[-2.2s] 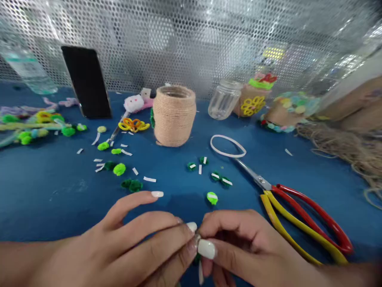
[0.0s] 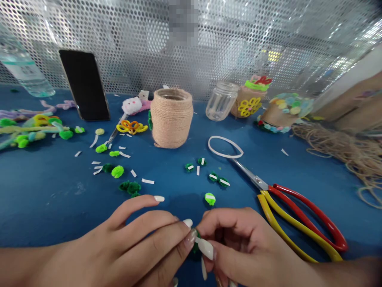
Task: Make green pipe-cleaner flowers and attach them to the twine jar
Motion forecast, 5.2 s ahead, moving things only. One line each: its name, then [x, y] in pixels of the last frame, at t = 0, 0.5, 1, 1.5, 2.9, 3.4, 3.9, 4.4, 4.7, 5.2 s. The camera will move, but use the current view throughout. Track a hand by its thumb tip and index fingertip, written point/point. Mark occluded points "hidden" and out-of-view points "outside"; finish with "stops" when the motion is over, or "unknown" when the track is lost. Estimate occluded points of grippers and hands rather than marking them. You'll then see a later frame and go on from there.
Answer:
dark green pipe-cleaner piece: [195, 244] [195, 241] [203, 241] [203, 242] [211, 260] [212, 247] [205, 241] [209, 257] [206, 255] [208, 245]
thin white tape backing strip: hidden hidden hidden hidden [205, 258] [210, 248] hidden hidden hidden hidden
left hand: [159, 263]/[185, 252] [173, 254]/[190, 248] [187, 235]/[204, 249] [191, 236]/[200, 261] [186, 240]/[203, 248] [183, 237]/[198, 249] [186, 239]/[209, 233] [182, 231]/[204, 235] [180, 230]/[203, 239] [188, 224]/[208, 239]
right hand: [189, 257]/[200, 251] [188, 258]/[203, 250] [195, 256]/[213, 255] [209, 258]/[224, 266] [219, 273]/[196, 278] [214, 246]/[200, 258] [193, 278]/[207, 269] [241, 266]/[194, 246] [208, 265]/[194, 235] [202, 267]/[192, 217]

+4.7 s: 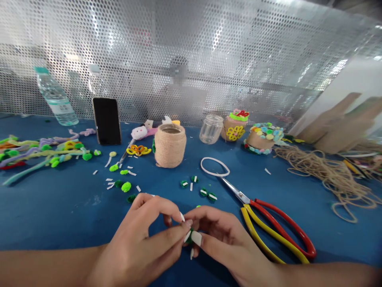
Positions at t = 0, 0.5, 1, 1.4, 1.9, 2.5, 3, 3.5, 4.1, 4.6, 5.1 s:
dark green pipe-cleaner piece: [189, 237] [191, 231] [191, 229] [191, 228] [192, 228] [191, 227] [190, 229] [189, 224] [188, 228] [190, 225] [190, 220]
thin white tape backing strip: hidden hidden [184, 218] [173, 196] [176, 189] stops
left hand: [174, 224]/[189, 230] [179, 219]/[191, 228] [176, 210]/[186, 221] [168, 195]/[176, 199] [164, 216]/[191, 199] [170, 220]/[187, 204] [174, 216]/[185, 205] [170, 215]/[181, 206] [170, 219]/[182, 219] [170, 224]/[184, 227] [172, 224]/[188, 220]
right hand: [187, 235]/[182, 225] [185, 241]/[182, 215] [185, 237]/[183, 212] [186, 236]/[184, 209] [190, 235]/[185, 211] [192, 237]/[184, 211] [188, 238]/[183, 212] [186, 229]/[184, 209] [184, 237]/[183, 217] [187, 230]/[186, 217] [187, 225]/[184, 216]

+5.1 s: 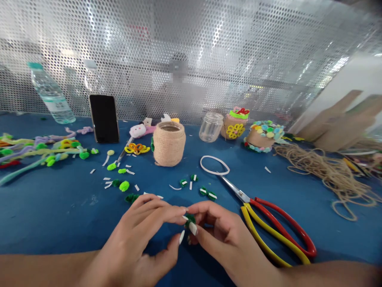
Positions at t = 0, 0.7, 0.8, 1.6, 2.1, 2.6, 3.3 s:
dark green pipe-cleaner piece: [189, 220] [196, 221] [196, 224] [198, 229] [196, 233] [191, 246] [184, 235]
left hand: [170, 224]/[187, 221] [189, 268]/[198, 239] [186, 272]/[199, 245] [184, 278]/[201, 248] [188, 247]/[197, 236] unknown
right hand: [186, 225]/[183, 216] [195, 208]/[191, 202] [194, 210]/[190, 204] [193, 213]/[193, 207] [192, 212]/[194, 210] [186, 228]/[187, 222] [213, 184]/[208, 179]

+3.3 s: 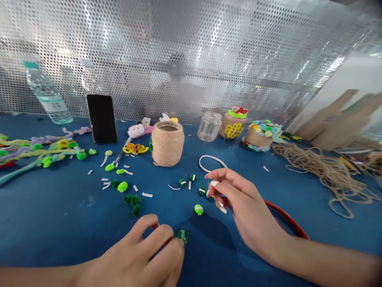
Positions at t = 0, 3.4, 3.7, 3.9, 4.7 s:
lime green pipe-cleaner piece: [198, 210] [186, 242] [186, 238] [187, 231] [189, 234]
right hand: [211, 183]/[206, 179] [189, 252]/[185, 213] [186, 244]/[186, 208] [187, 240]/[188, 205] [188, 228]/[185, 204]

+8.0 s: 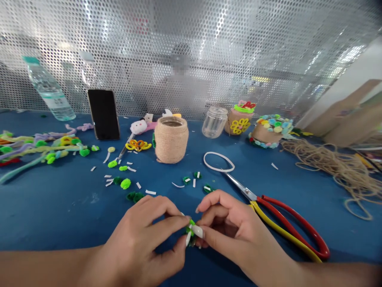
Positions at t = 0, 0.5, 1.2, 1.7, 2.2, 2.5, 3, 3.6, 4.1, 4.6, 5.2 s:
lime green pipe-cleaner piece: [190, 229] [190, 235] [191, 224] [192, 221] [190, 217] [190, 218] [191, 216] [198, 210] [193, 220] stops
thin white tape backing strip: [178, 186] [178, 186] [178, 186] hidden hidden hidden [196, 204] [197, 202] [196, 203] [196, 204] [199, 201]
left hand: [182, 225]/[192, 230] [181, 231]/[188, 242] [167, 202]/[170, 211] [171, 209]/[176, 218] [176, 225]/[186, 230] [178, 227]/[188, 232] [178, 227]/[190, 231] [174, 224]/[187, 225] [178, 233]/[192, 238] [173, 227]/[187, 231] [156, 174]/[151, 180]
right hand: [190, 238]/[198, 216] [186, 245]/[194, 221] [198, 224]/[187, 226] [204, 226]/[193, 228] [201, 223]/[193, 221] [200, 225]/[194, 223] [204, 207]/[200, 207] [204, 197]/[202, 197] [200, 205]/[197, 201] [200, 206]/[198, 203] [214, 194]/[211, 189]

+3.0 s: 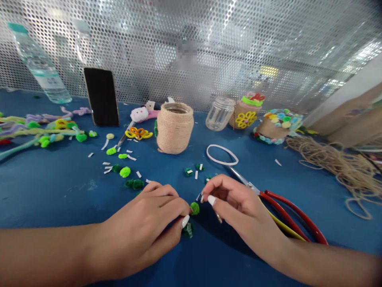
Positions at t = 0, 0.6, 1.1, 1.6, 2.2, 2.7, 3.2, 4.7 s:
lime green pipe-cleaner piece: [195, 208] [202, 202] [196, 212] stops
dark green pipe-cleaner piece: hidden hidden hidden hidden [221, 185] [221, 182] [196, 211] [202, 226]
left hand: [181, 218]/[192, 222] [176, 215]/[190, 217] [180, 225]/[195, 230] [175, 219]/[190, 223] [158, 163]/[152, 169] [165, 180]/[175, 176] [183, 214]/[195, 209] [174, 232]/[202, 233]
right hand: [208, 200]/[204, 199] [209, 189]/[206, 189] [204, 197]/[200, 193] [203, 198]/[201, 195] [217, 186]/[214, 181] [222, 178]/[220, 178] [195, 209]/[191, 205] [200, 219]/[195, 232]

